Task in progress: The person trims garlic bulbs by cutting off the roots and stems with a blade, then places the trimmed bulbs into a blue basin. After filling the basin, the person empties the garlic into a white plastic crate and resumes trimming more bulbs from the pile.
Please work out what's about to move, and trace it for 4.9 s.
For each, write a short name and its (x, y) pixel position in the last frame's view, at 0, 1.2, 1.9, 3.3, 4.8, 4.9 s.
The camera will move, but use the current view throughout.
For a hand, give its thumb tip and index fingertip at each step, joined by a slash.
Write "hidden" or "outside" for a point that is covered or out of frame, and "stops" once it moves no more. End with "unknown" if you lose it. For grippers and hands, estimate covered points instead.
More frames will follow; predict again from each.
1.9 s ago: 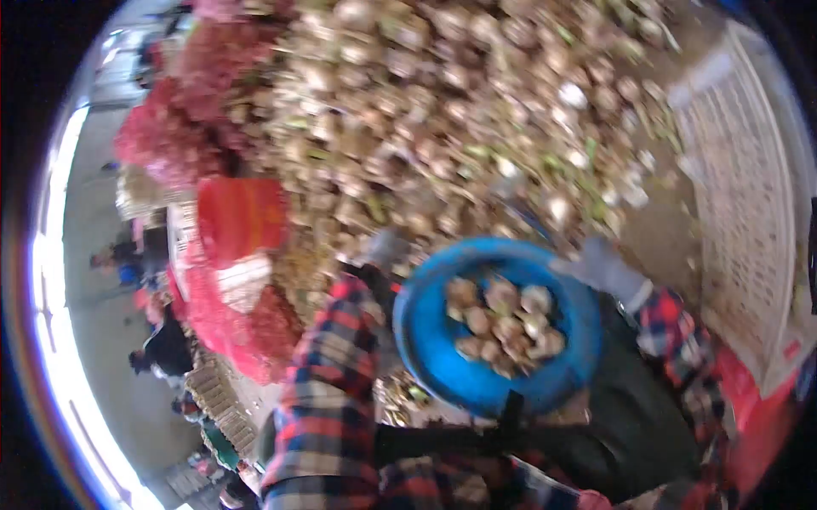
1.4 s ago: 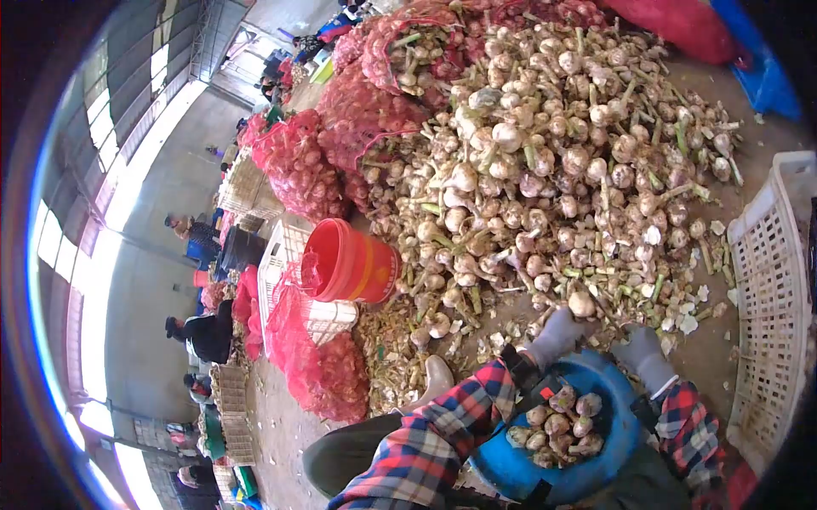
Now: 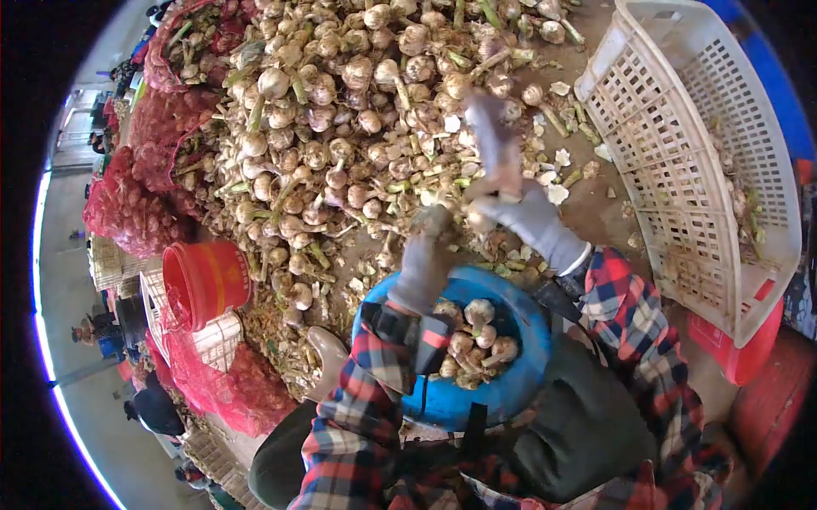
cleaver knife: (493, 140) hidden (520, 166) (494, 209) (501, 218) (480, 233)
garlic bulb: hidden (385, 201) (488, 253) (467, 236) hidden hidden
left hand: (458, 219)/(455, 204) (379, 178)/(394, 181) (494, 258)/(483, 217) (485, 256)/(478, 230) (465, 212)/(466, 197) (470, 220)/(471, 204)
right hand: (477, 205)/(476, 196) (531, 238)/(537, 226) (519, 217)/(526, 219) (538, 235)/(537, 219) (544, 242)/(545, 225) (528, 247)/(524, 225)

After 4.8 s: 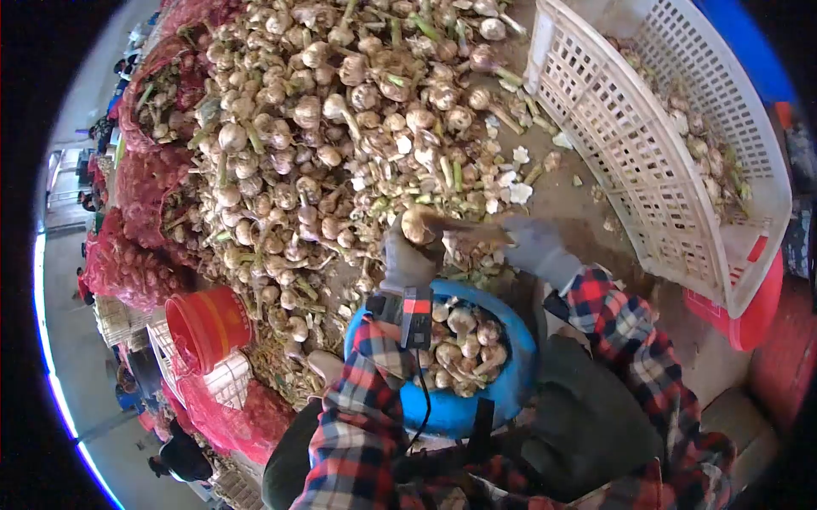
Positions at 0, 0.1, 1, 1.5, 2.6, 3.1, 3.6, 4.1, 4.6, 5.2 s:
cleaver knife: (460, 229) (437, 248) (499, 189) (483, 189) (465, 227) (518, 161) (489, 204) (502, 197) (522, 190) (523, 195)
garlic bulb: hidden hidden (426, 148) (462, 204) (445, 245) (496, 235) (467, 254) hidden hidden hidden
left hand: (423, 230)/(423, 215) (430, 236)/(430, 220) (439, 169)/(420, 180) (446, 235)/(438, 231) (448, 271)/(452, 238) (475, 242)/(463, 210) (481, 264)/(485, 256) (394, 146)/(373, 155) (404, 173)/(392, 171) (448, 190)/(429, 171)
right hand: (506, 245)/(505, 228) (487, 255)/(480, 233) (528, 229)/(539, 215) (504, 233)/(512, 225) (524, 240)/(527, 228) (506, 215)/(496, 217) (528, 232)/(529, 218) (524, 237)/(532, 229) (534, 235)/(546, 224) (538, 239)/(548, 228)

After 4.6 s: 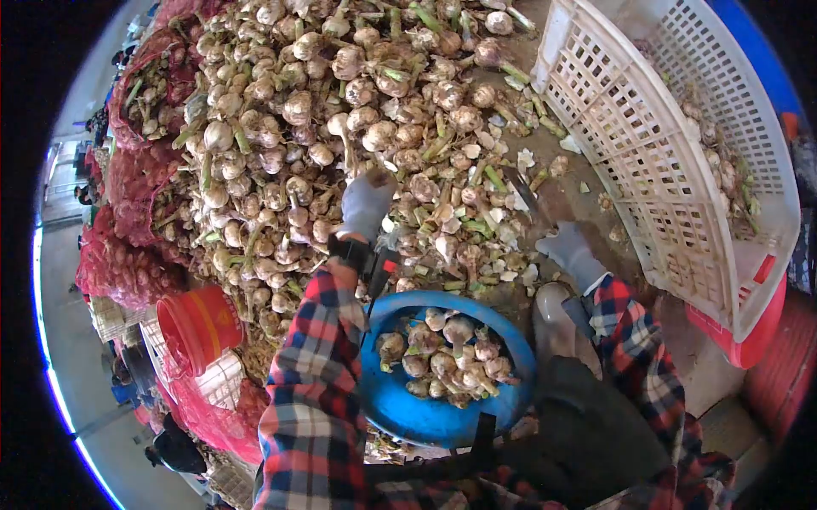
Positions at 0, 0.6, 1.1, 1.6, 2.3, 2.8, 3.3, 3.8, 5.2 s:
cleaver knife: (526, 196) (527, 202) (540, 221) (548, 216) (444, 263) (480, 224) (507, 195) (453, 231) (451, 249)
garlic bulb: (408, 135) (408, 135) (429, 186) (454, 259) (460, 327) (463, 371) hidden hidden hidden
white garlic bulb: (338, 125) (338, 125) (338, 125) (338, 125) (338, 125) (338, 125) (365, 162) (432, 232) (471, 266)
left hand: (400, 176)/(387, 173) (448, 196)/(427, 175) (433, 199)/(436, 178) (466, 257)/(472, 237) (455, 271)/(440, 253) (416, 246)/(412, 228) (370, 192)/(372, 182) (440, 246)/(430, 229) (463, 267)/(460, 249)
right hand: (537, 246)/(550, 233) (542, 250)/(551, 236) (548, 268)/(558, 255) (558, 247)/(560, 234) (496, 275)/(492, 253) (544, 252)/(551, 233) (528, 241)/(542, 229) (493, 262)/(497, 242) (509, 267)/(510, 249)

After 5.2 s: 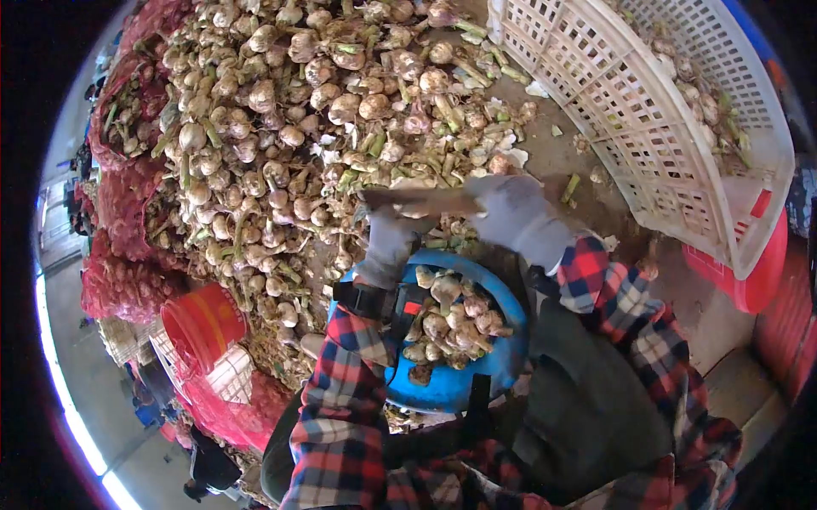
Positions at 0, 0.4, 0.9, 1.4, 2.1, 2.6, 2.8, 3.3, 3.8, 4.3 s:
cleaver knife: (415, 201) (475, 135) (444, 175) (481, 160) (410, 183) (397, 235) (394, 231) (492, 152) (477, 178) (501, 158)
white garlic bulb: (414, 204) (424, 201) (436, 212) hidden hidden hidden hidden hidden hidden hidden
large garlic bulb: (343, 108) (343, 108) (343, 108) (343, 108) (426, 234) (395, 198) (399, 198) (387, 243) (424, 294) (389, 360)
left hand: (431, 219)/(425, 201) (441, 226)/(427, 200) (440, 202)/(447, 196) (347, 121)/(334, 119) (424, 199)/(428, 196) (425, 212)/(412, 189) (433, 224)/(422, 204) (419, 226)/(415, 218) (423, 272)/(423, 269) (379, 110)/(377, 107)
right hand: (476, 212)/(476, 194) (486, 187)/(493, 186) (475, 185)/(475, 168) (513, 200)/(519, 186) (472, 189)/(475, 173) (457, 233)/(449, 208) (449, 228)/(445, 204) (516, 184)/(516, 174) (512, 201)/(511, 188) (525, 192)/(535, 173)

